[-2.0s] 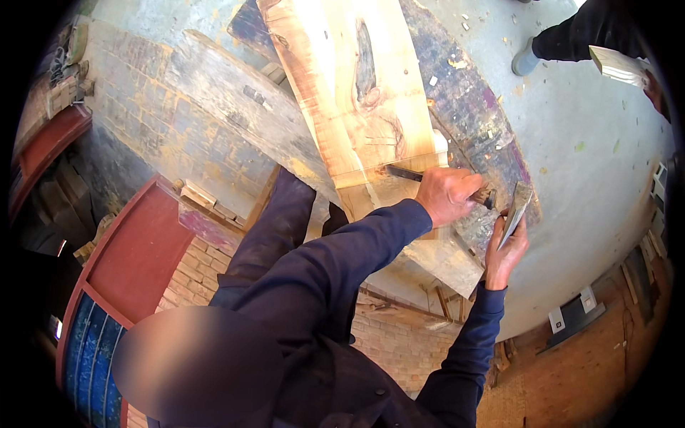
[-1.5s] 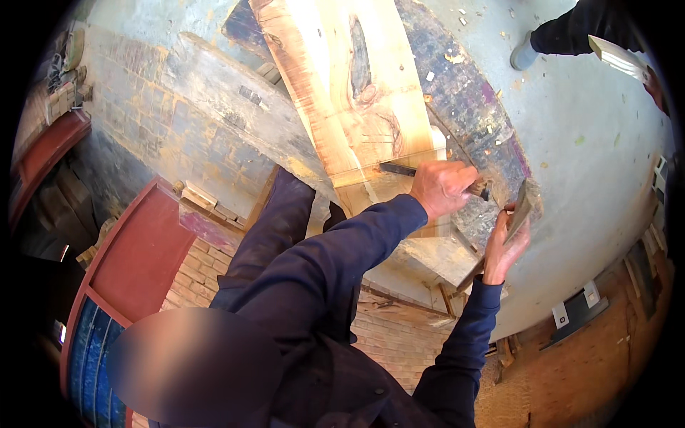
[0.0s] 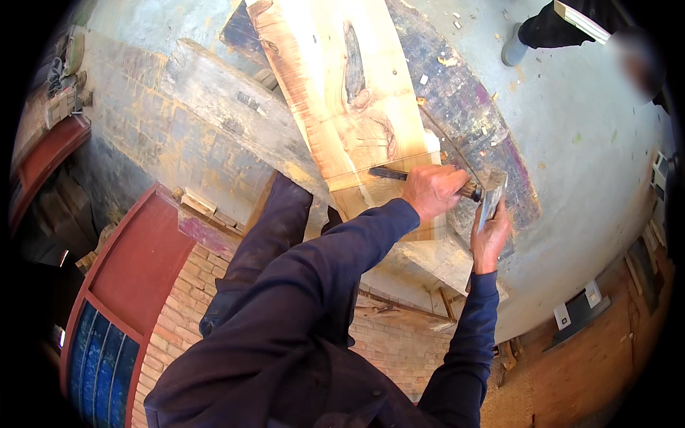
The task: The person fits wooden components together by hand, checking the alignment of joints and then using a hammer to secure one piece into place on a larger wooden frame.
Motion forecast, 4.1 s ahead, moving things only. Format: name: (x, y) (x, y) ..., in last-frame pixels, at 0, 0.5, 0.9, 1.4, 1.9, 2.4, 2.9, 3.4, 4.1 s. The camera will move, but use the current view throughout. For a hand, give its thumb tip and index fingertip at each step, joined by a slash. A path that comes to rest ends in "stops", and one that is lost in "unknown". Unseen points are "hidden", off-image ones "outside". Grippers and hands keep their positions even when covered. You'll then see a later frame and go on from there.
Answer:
metal chisel with wooden handle: (423, 182) (428, 189) (437, 181) (430, 180) (415, 174) (430, 177) (428, 173) (419, 175) (408, 173)
hatchet with wooden handle: (487, 212) (496, 219) (521, 222) (537, 226) (480, 205) (522, 212) (511, 193) (524, 200) (477, 187)
left hand: (461, 183)/(457, 182) (468, 191)/(458, 194) (478, 184)/(477, 183) (475, 183)/(465, 185) (459, 177)/(454, 178) (475, 175)/(461, 180) (465, 177)/(461, 171) (456, 176)/(451, 171) (449, 173)/(444, 170)
right hand: (486, 206)/(491, 196) (485, 211)/(494, 200) (513, 211)/(519, 205) (524, 204)/(531, 194) (483, 202)/(488, 193) (513, 202)/(515, 198) (504, 185)/(510, 176) (514, 183)/(517, 176) (478, 190)/(483, 181)

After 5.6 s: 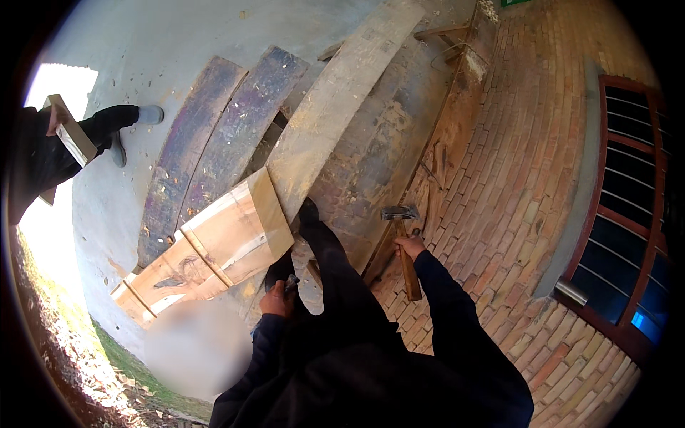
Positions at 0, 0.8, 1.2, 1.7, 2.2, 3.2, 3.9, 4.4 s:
metal chisel with wooden handle: (288, 287) (302, 152) (306, 123) (304, 122) (307, 130) (307, 130) (307, 130) hidden
hatchet with wooden handle: (402, 235) (405, 222) (402, 227) (399, 230) (400, 232) (398, 261) stops
left hand: (294, 293)/(284, 286) (307, 160)/(300, 144) (313, 128)/(309, 112) (309, 131)/(302, 114) (304, 147)/(291, 124) (189, 272)/(187, 269) (260, 309)/(250, 305) (306, 328)/(300, 321)
right hand: (394, 238)/(395, 244) (392, 229)/(397, 232) (384, 233)/(389, 242) (384, 238)/(386, 253) (383, 248)/(389, 263) (295, 378)/(289, 377) (267, 395)/(262, 392) (208, 356)/(207, 354)

